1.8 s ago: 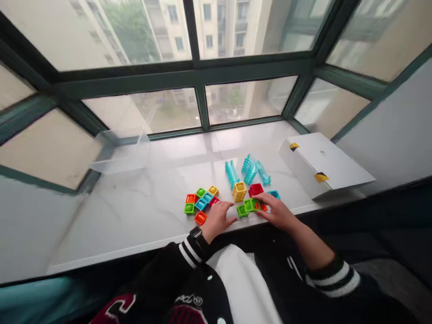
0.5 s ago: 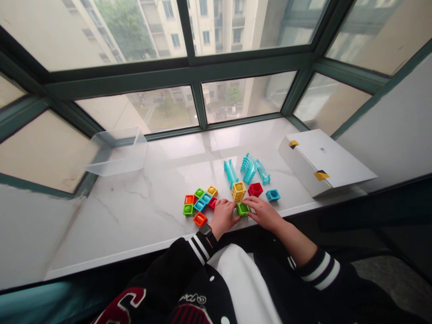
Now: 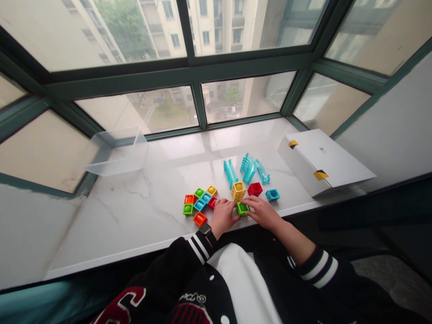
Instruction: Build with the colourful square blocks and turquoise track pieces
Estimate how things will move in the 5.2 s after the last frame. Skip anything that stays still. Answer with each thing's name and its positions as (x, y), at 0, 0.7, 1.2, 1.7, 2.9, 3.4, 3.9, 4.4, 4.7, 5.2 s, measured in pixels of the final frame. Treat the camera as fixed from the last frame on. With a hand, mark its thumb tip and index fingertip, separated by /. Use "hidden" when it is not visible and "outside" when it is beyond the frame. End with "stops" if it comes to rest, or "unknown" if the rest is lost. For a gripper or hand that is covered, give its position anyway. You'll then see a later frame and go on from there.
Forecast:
left hand: (241, 217)/(237, 209) (241, 216)/(237, 209) (241, 217)/(238, 208) (241, 216)/(238, 209) (190, 216)/(188, 206) (192, 212)/(189, 202) (192, 212)/(191, 204) (191, 214)/(192, 204) (189, 216)/(191, 205) (183, 216)/(182, 203)
right hand: (247, 212)/(238, 203) (247, 212)/(239, 203) (247, 212)/(239, 203) (247, 212)/(239, 202) (242, 212)/(235, 209) (220, 220)/(213, 211) (211, 225)/(209, 208) (212, 225)/(210, 210) stops

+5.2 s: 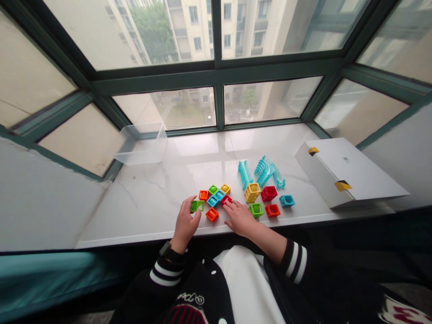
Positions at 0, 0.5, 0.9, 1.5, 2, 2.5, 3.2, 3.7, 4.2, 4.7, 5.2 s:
green square block: (197, 206) (223, 207) (235, 208) (257, 209) (269, 206) (267, 207) (260, 207) stops
left hand: (197, 209)/(197, 196) (219, 210)/(221, 200) (231, 212)/(230, 201) (244, 213)/(242, 202) (249, 217)/(249, 203) (253, 219)/(252, 205) (252, 218)/(253, 207) (253, 218)/(253, 207) (252, 219)/(253, 207) (252, 218)/(253, 207) (230, 206)/(230, 196)
right hand: (226, 222)/(222, 205) (228, 214)/(223, 197) (239, 214)/(235, 200) (259, 213)/(255, 200) (272, 212)/(269, 199) (268, 212)/(264, 199) (264, 210)/(258, 199) stops

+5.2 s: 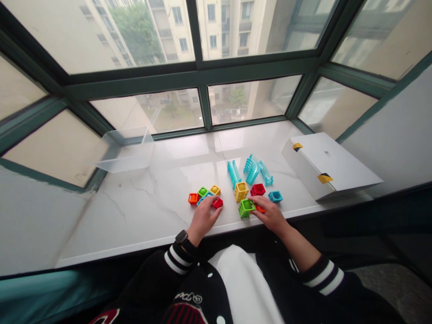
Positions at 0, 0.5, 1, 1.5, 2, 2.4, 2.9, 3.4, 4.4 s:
orange square block: (202, 217) (203, 217) (203, 218) (209, 214) (218, 210) (225, 208) (240, 204) (272, 198) (266, 205)
left hand: (220, 207)/(219, 198) (205, 220)/(202, 208) (205, 220)/(205, 208) (206, 216)/(204, 205) (213, 211)/(216, 201) (223, 213)/(219, 201) (235, 214)/(231, 197) (220, 207)/(218, 199) (215, 216)/(215, 202)
right hand: (252, 210)/(247, 198) (255, 209)/(254, 194) (237, 215)/(228, 210) (222, 223)/(214, 212) (222, 217)/(220, 201) (223, 214)/(222, 194) (235, 209)/(241, 189) (266, 203)/(275, 186) (263, 210)/(267, 196)

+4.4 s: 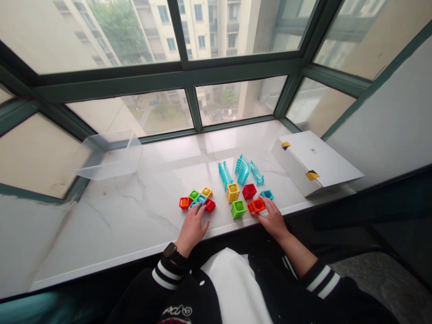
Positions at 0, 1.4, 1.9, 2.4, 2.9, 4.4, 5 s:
orange square block: (184, 203) (184, 203) (184, 203) (184, 203) (185, 205) (179, 214) (198, 212)
left hand: (207, 220)/(207, 205) (207, 220)/(207, 205) (206, 221)/(208, 206) (207, 222)/(209, 209) (189, 212)/(192, 204) (180, 216)/(175, 205) (192, 216)/(191, 205)
right hand: (255, 211)/(258, 196) (252, 210)/(256, 196) (255, 211)/(260, 194) (251, 203)/(246, 192) (210, 224)/(201, 216) (207, 232)/(202, 215) (202, 221)/(202, 204)

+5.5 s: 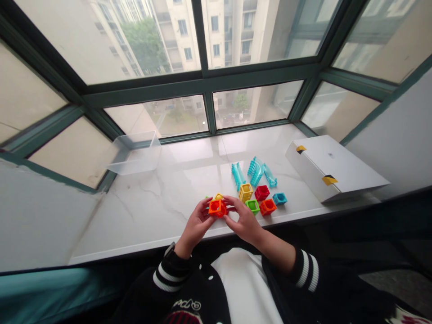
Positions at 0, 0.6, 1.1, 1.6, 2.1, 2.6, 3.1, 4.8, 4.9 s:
orange square block: (217, 208) (232, 203) (260, 199) (279, 199) (274, 201) (271, 202) stops
left hand: (217, 214)/(213, 199) (234, 211)/(227, 200) (241, 213)/(242, 202) (271, 236)/(275, 219) (282, 237)/(281, 224) (281, 234)/(280, 223) (279, 232)/(278, 223) (228, 213)/(231, 210) (214, 207)/(216, 205)
right hand: (226, 216)/(223, 197) (233, 213)/(233, 190) (257, 206)/(261, 188) (274, 207)/(282, 191) (270, 209)/(274, 193) (269, 208)/(273, 193) (271, 209)/(272, 192) (264, 210)/(281, 193) (264, 211)/(281, 194)

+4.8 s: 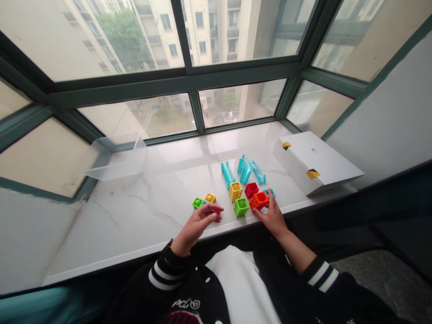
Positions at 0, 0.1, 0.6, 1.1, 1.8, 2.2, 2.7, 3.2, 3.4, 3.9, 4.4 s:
blue square block: (201, 216) (201, 216) (201, 216) (201, 216) (201, 216) (201, 216) (200, 216) (201, 216) (200, 217) (195, 216) (202, 206)
left hand: (218, 214)/(221, 210) (203, 209)/(206, 207) (200, 216)/(202, 212) (201, 218)/(204, 213) (198, 215)/(199, 211) (198, 217)/(197, 207) (203, 219)/(202, 207) (202, 220)/(204, 207) (202, 220)/(203, 207) (197, 217)/(195, 207) (200, 210)/(197, 198)
right hand: (254, 208)/(269, 189) (254, 208)/(269, 190) (252, 210)/(259, 207) (254, 209)/(258, 206) (255, 214)/(259, 209) (272, 222)/(273, 225) (216, 223)/(208, 213) (211, 229)/(205, 211) (211, 229)/(205, 211) (216, 226)/(205, 212) (209, 213)/(208, 194)

